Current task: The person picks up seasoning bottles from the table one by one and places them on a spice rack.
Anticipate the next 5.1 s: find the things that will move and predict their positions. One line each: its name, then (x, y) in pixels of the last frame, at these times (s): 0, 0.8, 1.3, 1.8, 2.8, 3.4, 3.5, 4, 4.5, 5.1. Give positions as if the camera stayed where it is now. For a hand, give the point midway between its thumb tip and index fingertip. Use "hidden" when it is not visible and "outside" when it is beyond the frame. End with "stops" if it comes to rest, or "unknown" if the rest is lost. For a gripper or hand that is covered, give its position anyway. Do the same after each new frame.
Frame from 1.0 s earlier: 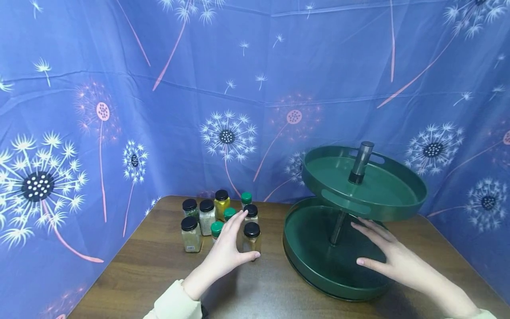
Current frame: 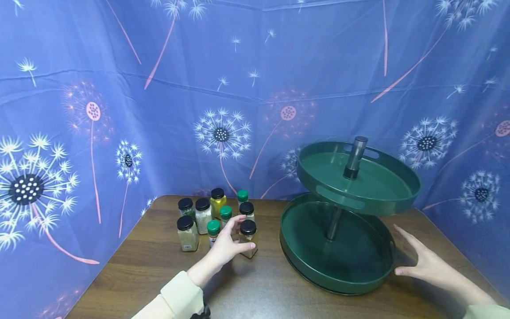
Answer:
black-lidded jar of brown spice: (249, 238) (248, 238) (248, 238) (249, 238) (246, 237) (248, 233) (248, 232) (249, 224) (257, 214) (274, 200)
left hand: (255, 232) (252, 234) (253, 234) (253, 233) (252, 232) (254, 227) (254, 226) (255, 217) (264, 206) (281, 193)

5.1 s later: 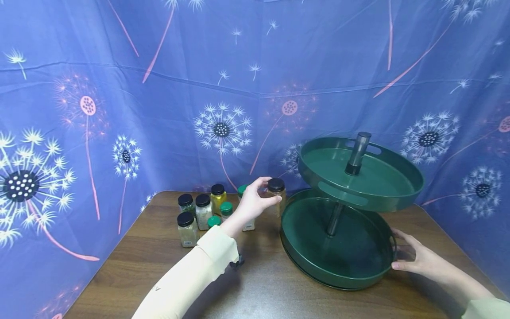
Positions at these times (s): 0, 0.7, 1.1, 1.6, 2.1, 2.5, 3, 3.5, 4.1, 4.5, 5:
black-lidded jar of brown spice: (276, 197) (295, 188) (301, 191) (302, 195) stops
left hand: (283, 189) (303, 181) (308, 184) (311, 188) (311, 192) (311, 192) (311, 193) (310, 192) (306, 190) (296, 189) (282, 198)

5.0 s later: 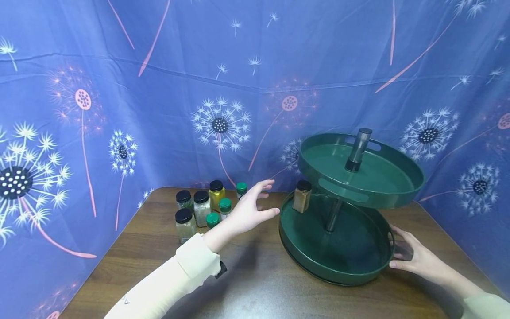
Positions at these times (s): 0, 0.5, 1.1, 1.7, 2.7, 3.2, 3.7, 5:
green-capped bottle of red seasoning: (213, 221) (213, 221) (213, 221) (213, 221) (213, 228) (213, 228) (212, 229) (221, 213)
left hand: (282, 195) (260, 202) (235, 214) (225, 223) (219, 225) (217, 223) (216, 224) (225, 207)

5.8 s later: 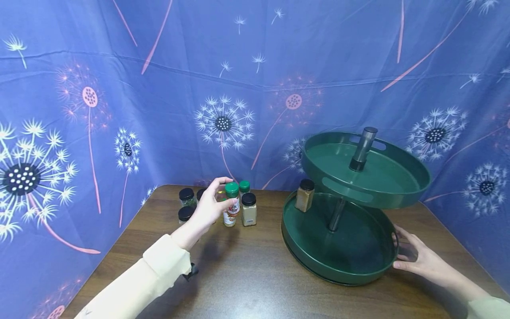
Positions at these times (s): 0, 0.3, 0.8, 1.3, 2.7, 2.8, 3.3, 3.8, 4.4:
green-capped bottle of red seasoning: (232, 199) (242, 194) (253, 188) (266, 188) (291, 187) (293, 188) (296, 198) (298, 204) (300, 206)
left hand: (239, 191) (249, 186) (262, 179) (274, 180) (301, 178) (303, 180) (306, 191) (309, 196) (309, 199)

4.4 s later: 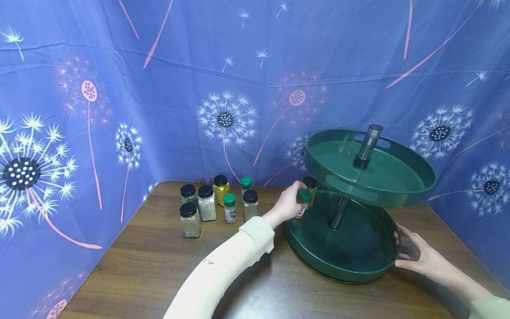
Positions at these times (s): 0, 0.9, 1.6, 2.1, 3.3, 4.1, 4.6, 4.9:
left hand: (312, 197) (309, 197) (307, 195) (303, 195) (258, 198) (212, 204) (191, 206) (187, 208)

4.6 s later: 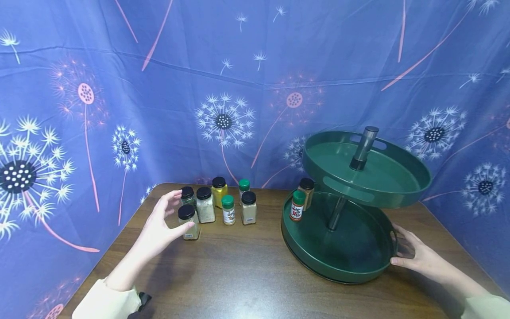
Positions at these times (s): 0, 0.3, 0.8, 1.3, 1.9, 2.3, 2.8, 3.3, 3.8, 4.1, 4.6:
black-lidded jar of beige spice: (189, 222) (189, 222) (189, 222) (189, 223) (189, 223) (189, 222) (189, 222) (186, 218) (192, 213) (200, 209) (211, 205)
left hand: (189, 208) (185, 210) (188, 212) (189, 215) (190, 218) (190, 217) (189, 217) (186, 212) (194, 208) (203, 203) (214, 198)

